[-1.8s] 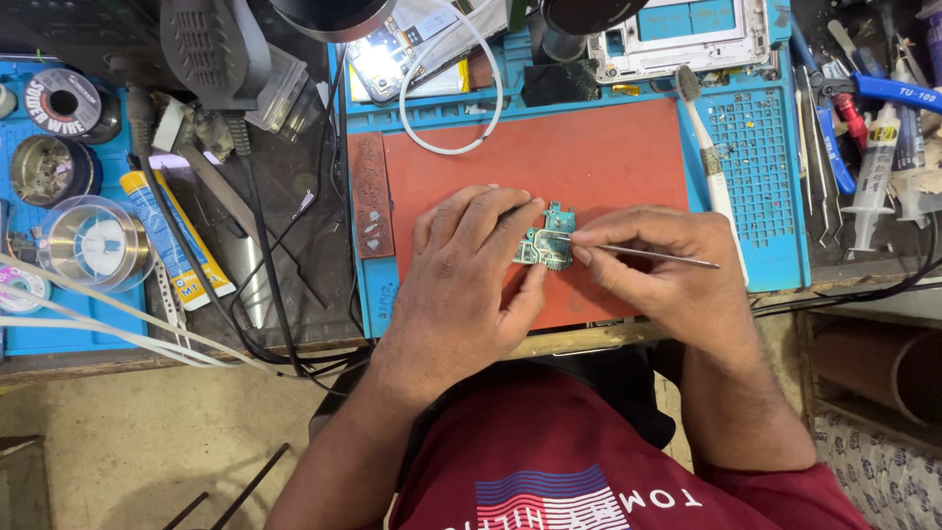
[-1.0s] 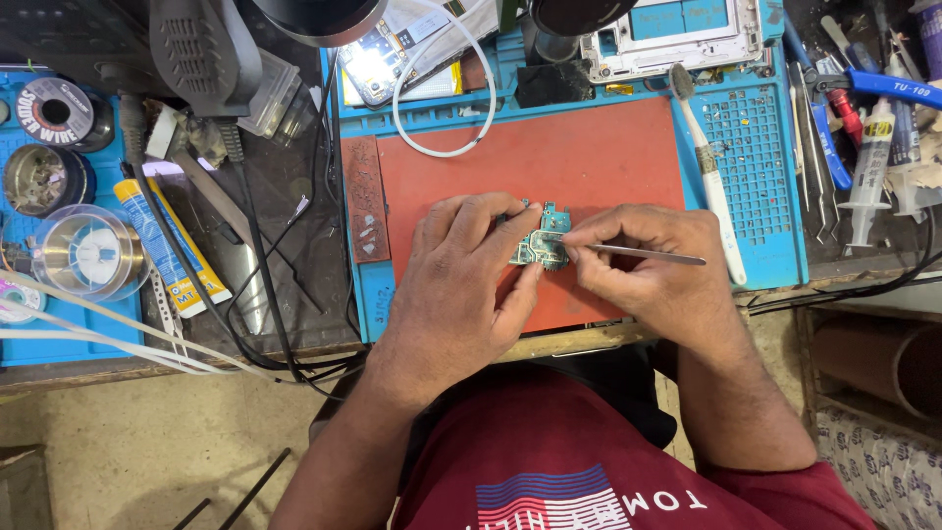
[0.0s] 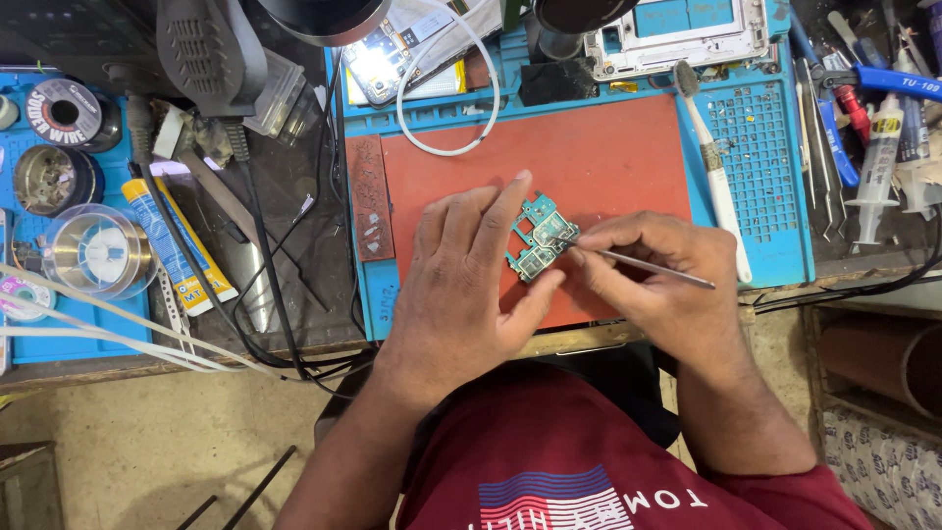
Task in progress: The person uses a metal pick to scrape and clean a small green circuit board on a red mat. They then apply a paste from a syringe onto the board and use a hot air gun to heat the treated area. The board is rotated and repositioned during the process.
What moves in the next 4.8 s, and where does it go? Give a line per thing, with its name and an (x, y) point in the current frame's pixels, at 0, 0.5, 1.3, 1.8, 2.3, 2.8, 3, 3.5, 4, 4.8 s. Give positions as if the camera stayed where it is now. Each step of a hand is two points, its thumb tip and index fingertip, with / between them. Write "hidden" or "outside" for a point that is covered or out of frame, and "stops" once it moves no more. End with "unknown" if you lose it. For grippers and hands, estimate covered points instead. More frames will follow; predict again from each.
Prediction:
thin metal pick: (636, 262) (625, 274) (622, 278) (621, 275) stops
right hand: (585, 253)/(586, 238) (575, 259)/(582, 248) stops

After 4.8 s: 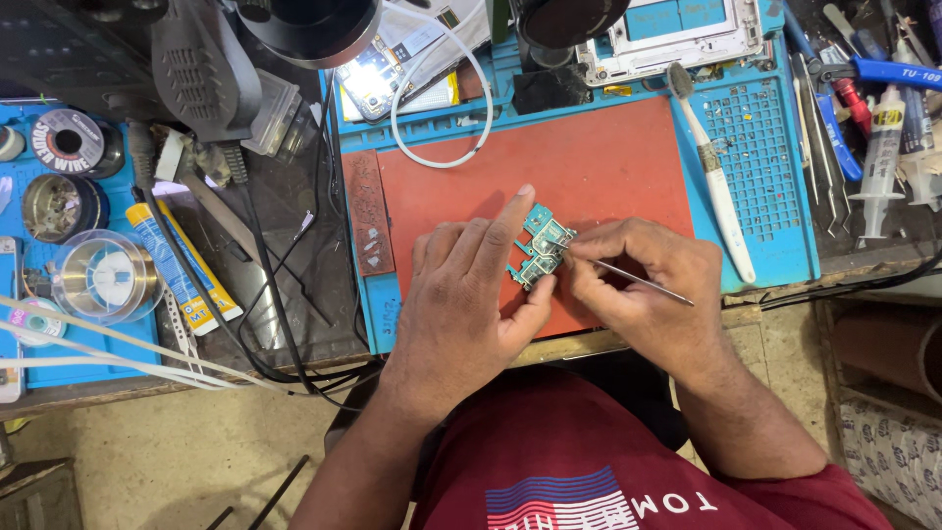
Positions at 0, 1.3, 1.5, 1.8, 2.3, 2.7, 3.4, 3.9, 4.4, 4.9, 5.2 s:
thin metal pick: (620, 274) (616, 278) (616, 278) (614, 279) (617, 280) (616, 279) (645, 263) (647, 262) (646, 260) (637, 263) (634, 259)

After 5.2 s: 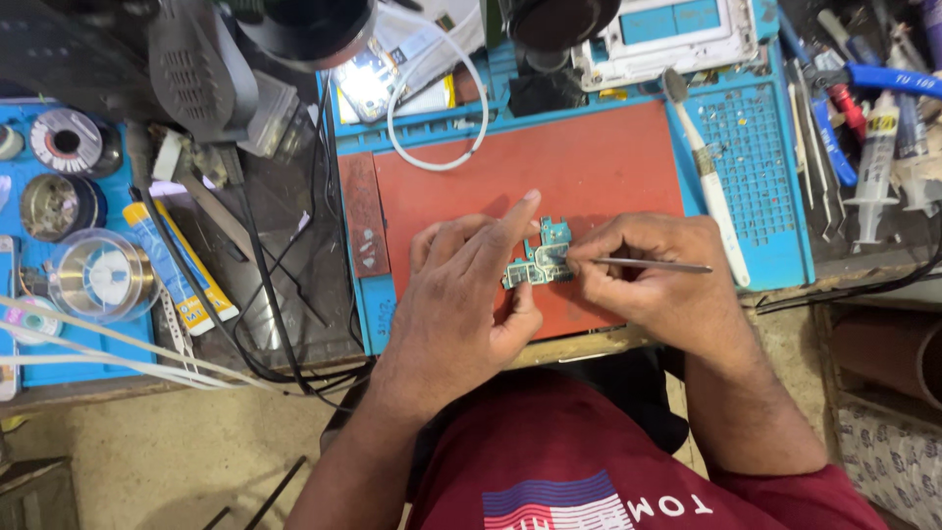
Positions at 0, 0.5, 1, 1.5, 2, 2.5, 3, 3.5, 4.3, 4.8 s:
thin metal pick: (630, 262) (636, 264) (636, 263) (635, 261) (635, 262) (635, 260) (634, 264) (635, 259) (636, 284) (632, 288)
left hand: (525, 292)/(530, 192) (526, 292)/(531, 189) (526, 292)/(532, 191) (525, 292)/(531, 192) (526, 292)/(531, 191) (527, 292)/(533, 191) (526, 293)/(533, 191) (527, 293)/(531, 192) (549, 297)/(525, 191) (554, 302)/(526, 193)

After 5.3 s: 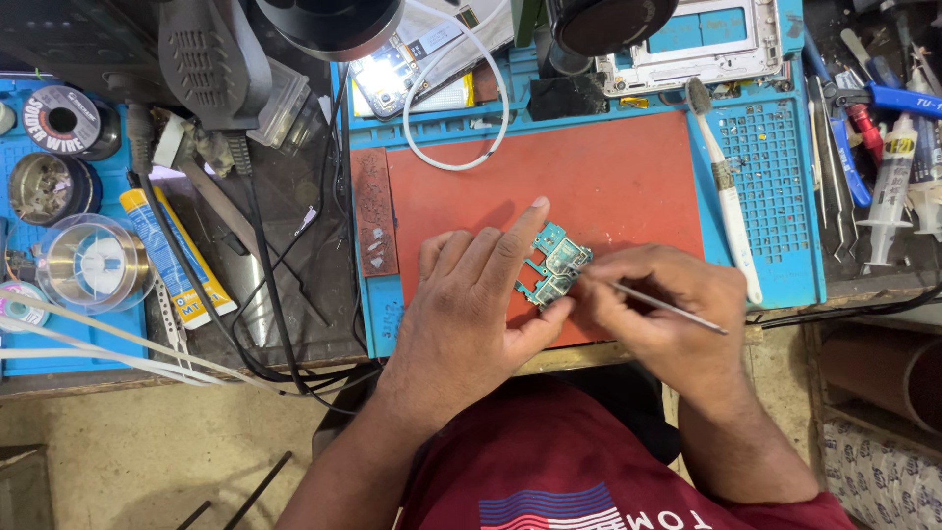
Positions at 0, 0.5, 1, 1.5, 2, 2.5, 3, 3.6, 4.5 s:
thin metal pick: (651, 300) (659, 292) (626, 314) (624, 310) (622, 313) (623, 310) stops
right hand: (594, 282)/(595, 265) (611, 275)/(612, 252) (581, 290)/(591, 278) stops

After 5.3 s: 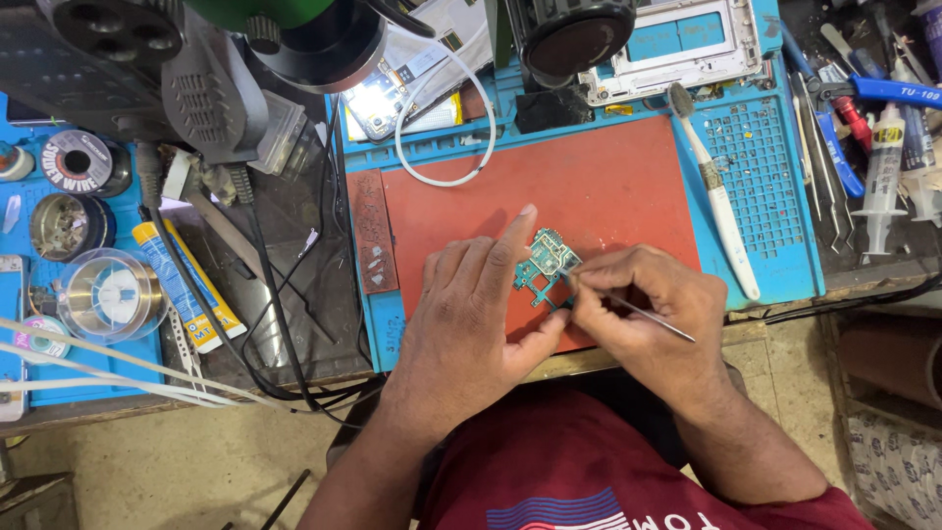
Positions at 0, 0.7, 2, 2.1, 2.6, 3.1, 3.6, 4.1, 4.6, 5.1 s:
thin metal pick: (627, 305) (624, 305) (625, 301) (625, 305) (654, 280) (660, 290) (652, 305) (627, 309) (631, 303) (634, 300)
left hand: (556, 324)/(526, 208) (556, 324)/(525, 207) (557, 324)/(523, 206) (556, 325)/(522, 206) (517, 315)/(524, 206) (558, 312)/(534, 200) (560, 303)/(528, 194) (556, 310)/(526, 197) stops
right hand: (580, 285)/(591, 277) (579, 284)/(588, 277) (580, 284)/(590, 278) (582, 289)/(590, 281) (604, 284)/(608, 266) (616, 278)/(611, 254) (601, 285)/(602, 268) (584, 290)/(585, 275) stops

